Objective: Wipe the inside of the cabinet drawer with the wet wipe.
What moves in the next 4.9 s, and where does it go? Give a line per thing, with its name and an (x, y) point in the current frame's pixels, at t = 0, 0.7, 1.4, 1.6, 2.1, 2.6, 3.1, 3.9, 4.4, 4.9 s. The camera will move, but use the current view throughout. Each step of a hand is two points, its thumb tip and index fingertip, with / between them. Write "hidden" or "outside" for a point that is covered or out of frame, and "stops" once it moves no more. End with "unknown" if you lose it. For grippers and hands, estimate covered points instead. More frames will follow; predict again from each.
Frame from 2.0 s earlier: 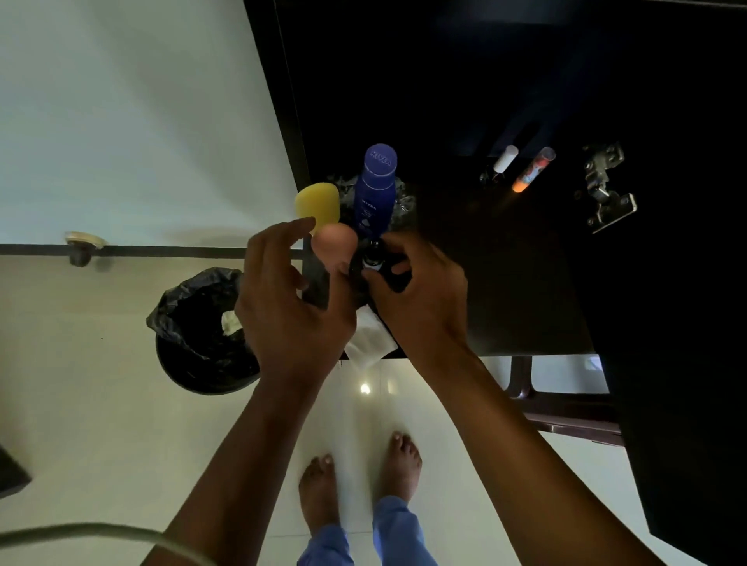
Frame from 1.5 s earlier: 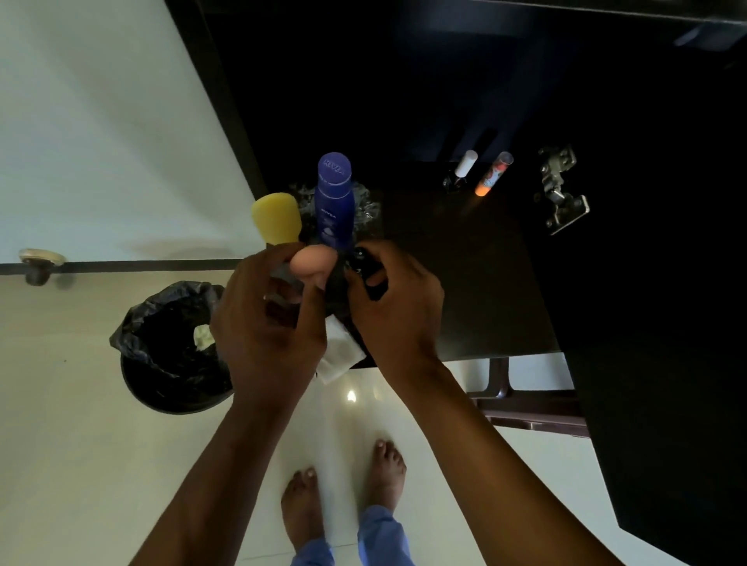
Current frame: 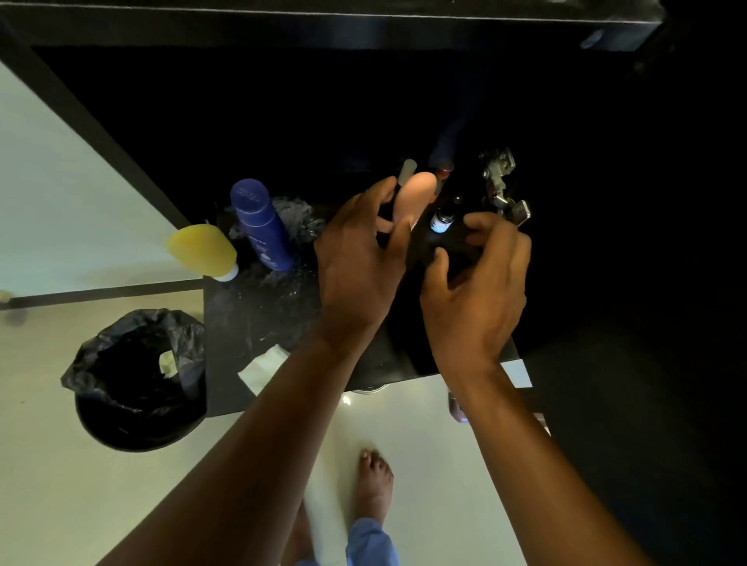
yellow squeeze bottle: (204, 252) (204, 252) (231, 239) (318, 228) (429, 238) (429, 243) stops
blue Nivea lotion bottle: (263, 226) (263, 226) (310, 217) (409, 221) (483, 228) (481, 232) stops
white wet wipe: (264, 369) (264, 369) (264, 369) (264, 369) (264, 369) (264, 369) (264, 369) (413, 356) (308, 354) (303, 186)
left hand: (402, 206)/(384, 177) (219, 274)/(154, 259) (246, 246)/(209, 234) (332, 239)/(302, 225) (441, 247)/(418, 224) (442, 255)/(416, 232) (274, 298)/(282, 274) (227, 364)/(240, 336) (215, 358)/(226, 326) (214, 328)/(208, 291)
right hand: (441, 252)/(471, 222) (255, 266)/(284, 215) (296, 252)/(320, 226) (378, 252)/(405, 233) (454, 250)/(490, 230) (451, 257)/(495, 231) (416, 354)/(426, 336) (405, 393)/(421, 358) (296, 403)/(322, 356) (282, 215)/(306, 189)

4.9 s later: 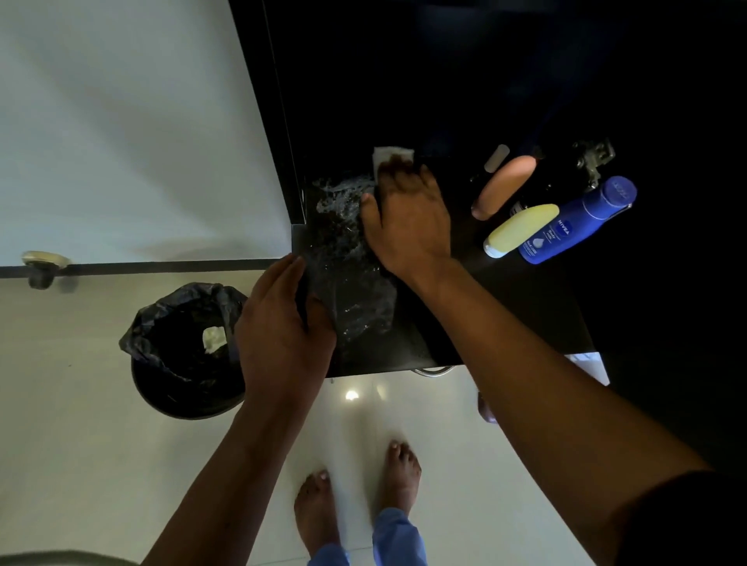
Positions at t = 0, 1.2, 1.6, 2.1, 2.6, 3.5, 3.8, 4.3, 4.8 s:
white wet wipe: (393, 165) (396, 178) (367, 206) (333, 188) (315, 161) (349, 169) (325, 211) (336, 218) (355, 219)
left hand: (305, 295)/(298, 259) (315, 300)/(303, 266) (313, 299)/(305, 266) (310, 302)/(299, 268) (310, 303)/(299, 270) (308, 305)/(301, 269) (306, 307)/(302, 266) (294, 301)/(301, 268) (270, 285)/(281, 262)
right hand: (371, 192)/(389, 169) (377, 220)/(399, 192) (360, 248)/(375, 219) (337, 221)/(344, 202) (309, 214)/(315, 176) (340, 210)/(348, 176) (325, 258)/(333, 215) (336, 264)/(339, 220) (349, 253)/(353, 218)

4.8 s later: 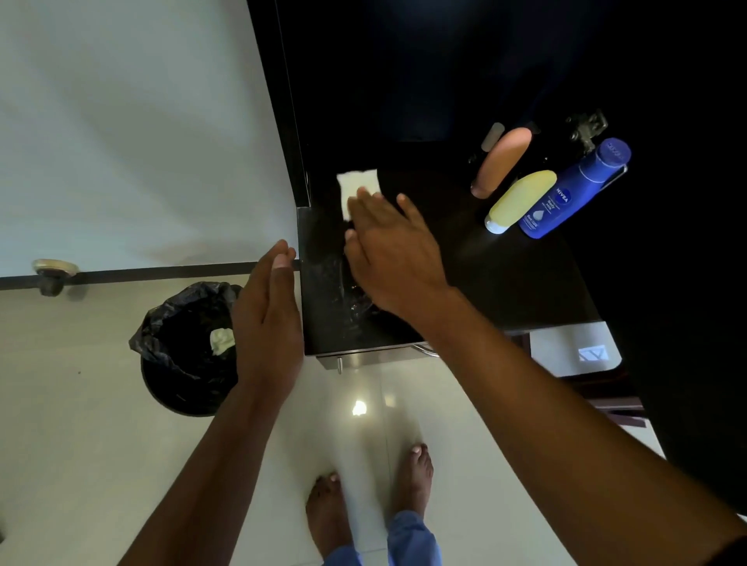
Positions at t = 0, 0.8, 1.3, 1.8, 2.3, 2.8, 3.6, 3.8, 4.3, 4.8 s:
white wet wipe: (358, 193) (407, 208) (322, 311) (349, 248) (441, 251) (428, 276) (382, 321) (476, 302) (578, 291) (567, 277)
left hand: (278, 257)/(288, 239) (264, 291)/(301, 279) (238, 300)/(301, 284) (239, 299)/(301, 287) (247, 309)/(300, 289) (246, 307)/(300, 290) (240, 315)/(302, 295) (263, 308)/(293, 293) (377, 318)/(351, 273) (348, 308)/(318, 267)
right hand: (353, 230)/(356, 198) (397, 250)/(404, 220) (321, 372)/(327, 323) (341, 301)/(352, 263) (413, 301)/(434, 263) (407, 330)/(425, 290) (375, 387)/(387, 332) (464, 359)/(476, 313) (549, 335)/(579, 305) (528, 314)/(558, 289)

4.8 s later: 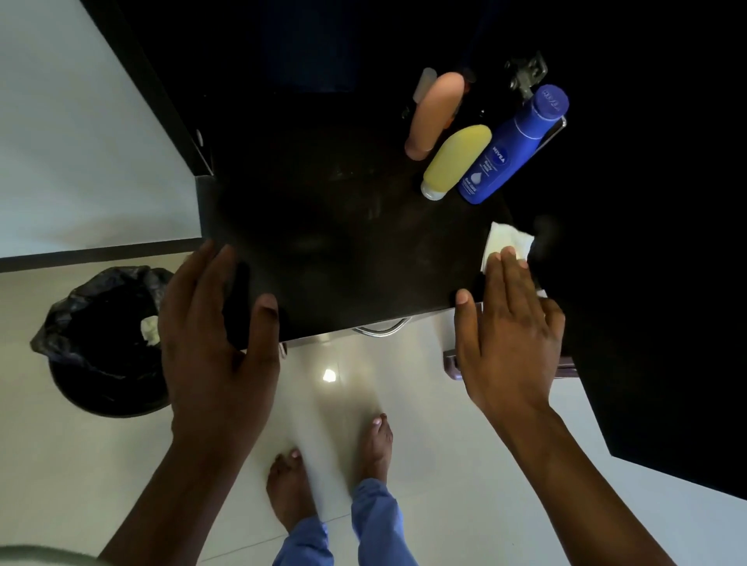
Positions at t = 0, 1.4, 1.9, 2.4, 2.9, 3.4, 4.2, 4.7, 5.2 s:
white wet wipe: (508, 246) (217, 188) (366, 141) (328, 200) (224, 254) (262, 325) (388, 235) (491, 225) (337, 168)
left hand: (262, 299)/(225, 251) (142, 317)/(189, 266) (158, 310)/(193, 270) (131, 311)/(186, 274) (90, 331)/(170, 293) (97, 346)/(164, 306) (107, 342)/(173, 295) (116, 311)/(172, 284) (255, 284)/(218, 235)
right hand: (468, 289)/(500, 259) (191, 238)/(210, 197) (332, 189)/(355, 150) (291, 260)/(309, 213) (240, 318)/(231, 278) (280, 376)/(264, 351) (391, 267)/(374, 248) (489, 265)/(480, 235) (346, 208)/(326, 181)

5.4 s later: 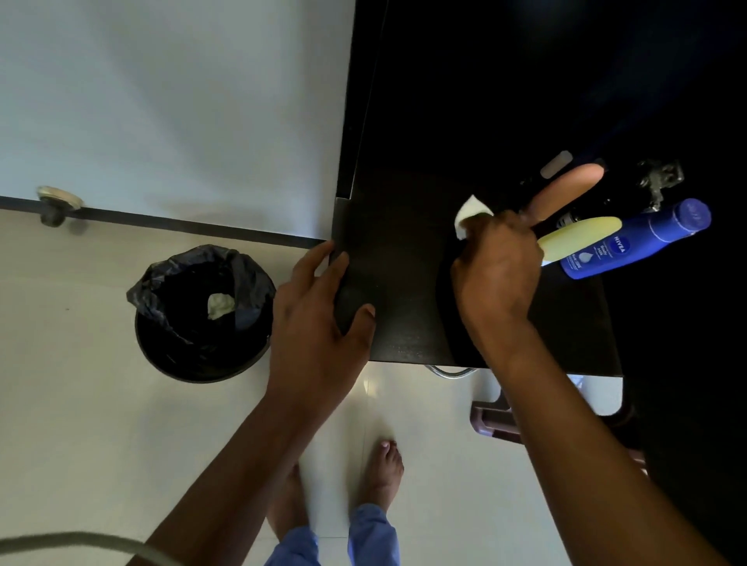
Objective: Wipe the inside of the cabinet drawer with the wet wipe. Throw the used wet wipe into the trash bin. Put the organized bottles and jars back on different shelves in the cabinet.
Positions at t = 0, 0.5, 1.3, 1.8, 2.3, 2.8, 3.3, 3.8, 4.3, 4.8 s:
pink squeeze bottle: (564, 193) (564, 193) (564, 193) (564, 193) (564, 193) (564, 193) (564, 197) outside hidden hidden
white wet wipe: (472, 216) (286, 323) (246, 307) (225, 298) stops
left hand: (369, 307)/(345, 255) (186, 347)/(176, 303) (97, 342)/(117, 304) (381, 310)/(395, 279) (462, 308)/(458, 288) (625, 164)/(623, 130) (624, 188)/(622, 170) unknown
right hand: (474, 256)/(468, 226) (267, 376)/(274, 336) (175, 350)/(167, 333) (440, 328)/(434, 304) (530, 332)/(527, 310) (598, 229)/(603, 195) (603, 254)/(596, 211) unknown

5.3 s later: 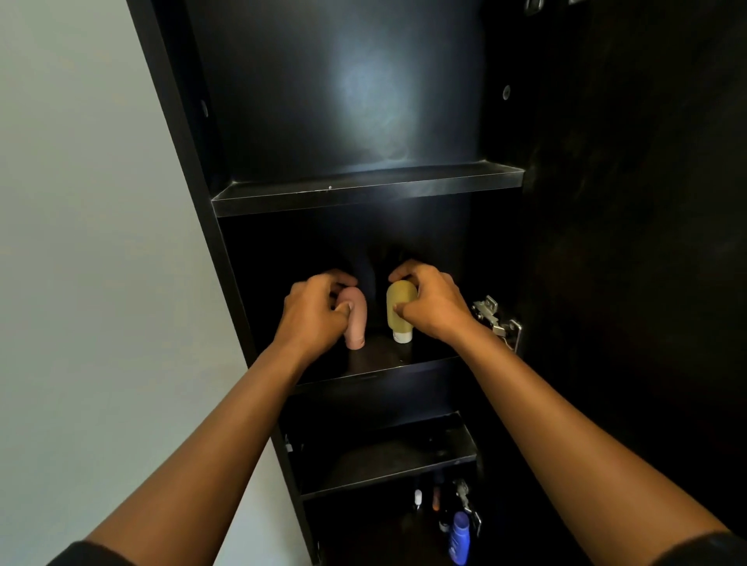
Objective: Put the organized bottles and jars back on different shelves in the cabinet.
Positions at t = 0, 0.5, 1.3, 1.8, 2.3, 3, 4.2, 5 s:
blue Nivea lotion bottle: (460, 539) (460, 539) (460, 533) (459, 530) (462, 518) (398, 427) (378, 420) (378, 420)
small dark bottle with pale label: (444, 522) (444, 522) (443, 523) (440, 525) (437, 527) (367, 445) (394, 380) (435, 134)
left hand: (347, 302)/(353, 277) (377, 287)/(378, 260) (437, 525)/(444, 503) (448, 518)/(452, 515) (434, 514)/(441, 504) (363, 439)/(371, 416) (383, 367)/(395, 332) (383, 216)/(382, 180)
right hand: (399, 307)/(389, 276) (410, 290)/(422, 255) (455, 541)/(461, 504) (459, 535)/(458, 514) (459, 528)/(459, 506) (399, 432)/(398, 401) (388, 403)/(393, 369) (419, 138)/(437, 122)

